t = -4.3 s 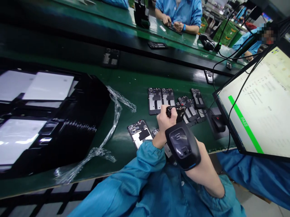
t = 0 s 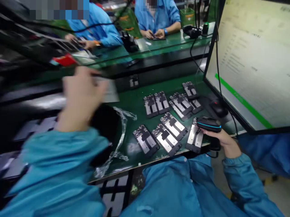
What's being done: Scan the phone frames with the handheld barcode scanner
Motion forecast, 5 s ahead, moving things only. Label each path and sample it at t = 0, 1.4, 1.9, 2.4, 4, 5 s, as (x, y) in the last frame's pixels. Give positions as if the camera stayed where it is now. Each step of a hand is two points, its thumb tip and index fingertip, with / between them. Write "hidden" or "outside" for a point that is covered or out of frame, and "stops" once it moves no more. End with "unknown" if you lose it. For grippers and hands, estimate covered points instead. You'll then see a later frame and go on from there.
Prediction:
black handheld barcode scanner: (209, 125) (222, 135) (230, 133) (228, 134) (195, 127) (175, 128)
black phone frame: (195, 136) (202, 134) (178, 72) (183, 70) stops
black phone frame: hidden hidden hidden (191, 74) (180, 119) hidden
flat silver phone battery: (108, 90) (202, 141) hidden hidden hidden hidden
left hand: (136, 89)/(134, 82) (196, 133)/(193, 123) (184, 70)/(176, 70) (199, 73)/(192, 73) (170, 106)/(167, 99) unknown
right hand: (206, 133)/(203, 124) (218, 138)/(212, 134) (223, 137)/(219, 127) (220, 140)/(215, 134) (183, 136)/(188, 134) (172, 139)/(170, 129)

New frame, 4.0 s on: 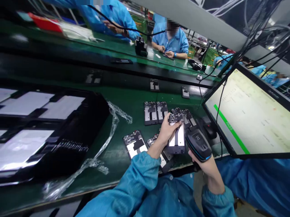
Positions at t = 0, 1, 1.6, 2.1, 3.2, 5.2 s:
black handheld barcode scanner: (198, 143) (184, 141) (187, 149) (183, 151) (189, 147) (208, 143)
black phone frame: (176, 133) hidden (180, 125) (180, 126) (194, 126) (204, 150)
right hand: (188, 150)/(189, 148) (179, 152)/(179, 142) (181, 160)/(179, 149) (177, 163)/(174, 145) (182, 160)/(185, 150) (204, 151)/(201, 145)

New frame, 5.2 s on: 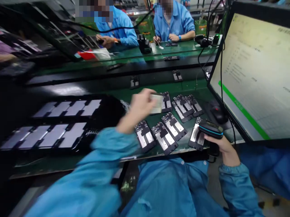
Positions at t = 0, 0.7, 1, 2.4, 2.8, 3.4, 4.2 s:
black handheld barcode scanner: (211, 130) (208, 132) (214, 129) (231, 140) hidden hidden (182, 129)
black phone frame: (198, 134) (198, 134) (198, 134) (197, 76) stops
black phone frame: (177, 75) (177, 75) (177, 75) (177, 75) (187, 75) (172, 75) (168, 103)
flat silver phone battery: (156, 104) (189, 116) (194, 124) (198, 80) (201, 78) stops
left hand: (151, 102)/(154, 102) (188, 113)/(189, 106) (194, 121)/(194, 115) (192, 75)/(186, 73) (191, 76)/(182, 73) (171, 80)/(176, 81) (173, 99)/(172, 100)
right hand: (205, 139)/(203, 132) (203, 140)/(202, 128) (210, 134)/(206, 128) (222, 143)/(218, 132) unknown

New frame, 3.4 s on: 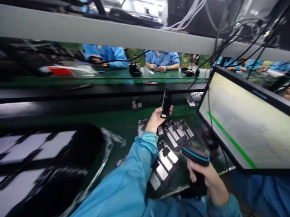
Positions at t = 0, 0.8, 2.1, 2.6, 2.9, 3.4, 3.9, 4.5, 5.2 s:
black handheld barcode scanner: hidden (179, 162) (159, 149) (160, 156) (150, 167) (150, 168) (154, 167) (189, 146) (210, 161)
black phone frame: (166, 103) (164, 133) (150, 136) (151, 137) (153, 136) (156, 135) (157, 133) (175, 147) (193, 163)
left hand: (165, 107)/(169, 107) (168, 127)/(166, 126) (147, 129)/(149, 137) (147, 133)/(148, 135) unknown

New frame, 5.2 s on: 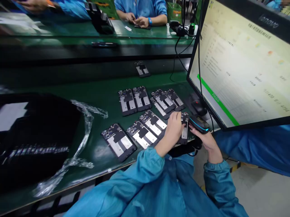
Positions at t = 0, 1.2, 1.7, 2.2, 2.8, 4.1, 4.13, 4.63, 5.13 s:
black handheld barcode scanner: (199, 125) (200, 130) (193, 116) (189, 119) (198, 112) (217, 130) (216, 129) (209, 123) (172, 98)
black phone frame: (183, 128) (182, 131) (180, 132) (180, 132) (180, 132) (160, 76) (163, 72) (176, 66) (176, 66)
black phone frame: (142, 69) (142, 69) (142, 69) (142, 69) (142, 69) (142, 69) (142, 69) (163, 65) (136, 61)
flat silver phone battery: hidden hidden hidden (161, 108) (181, 128) (162, 80) (165, 75) (178, 68) (178, 68)
left hand: (184, 123)/(184, 112) (184, 116)/(183, 111) unknown
right hand: (193, 130)/(192, 122) (190, 134)/(189, 126) (190, 116)/(183, 118) (185, 127)/(181, 119) (194, 117)/(189, 115) (210, 133)/(205, 128) (210, 132)/(205, 127) (200, 122)/(197, 118) (167, 109)/(171, 115)

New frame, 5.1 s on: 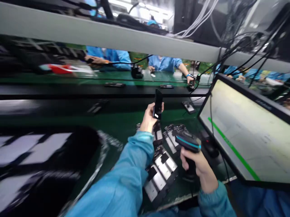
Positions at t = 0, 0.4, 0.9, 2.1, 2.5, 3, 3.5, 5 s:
black handheld barcode scanner: (188, 143) (167, 168) hidden (139, 166) (144, 168) (148, 177) (153, 179) (147, 190)
black phone frame: (158, 104) (146, 136) (144, 145) (137, 144) (137, 144) (140, 145) (141, 145) (148, 145)
left hand: (158, 103)/(162, 105) (136, 135)/(155, 124) (140, 135)/(148, 137) (129, 138)/(133, 147) (134, 141)/(129, 153) (135, 140)/(132, 145) (134, 140)/(131, 144) (145, 138)/(140, 140)
right hand: (183, 155)/(186, 160) (158, 185)/(163, 190) unknown

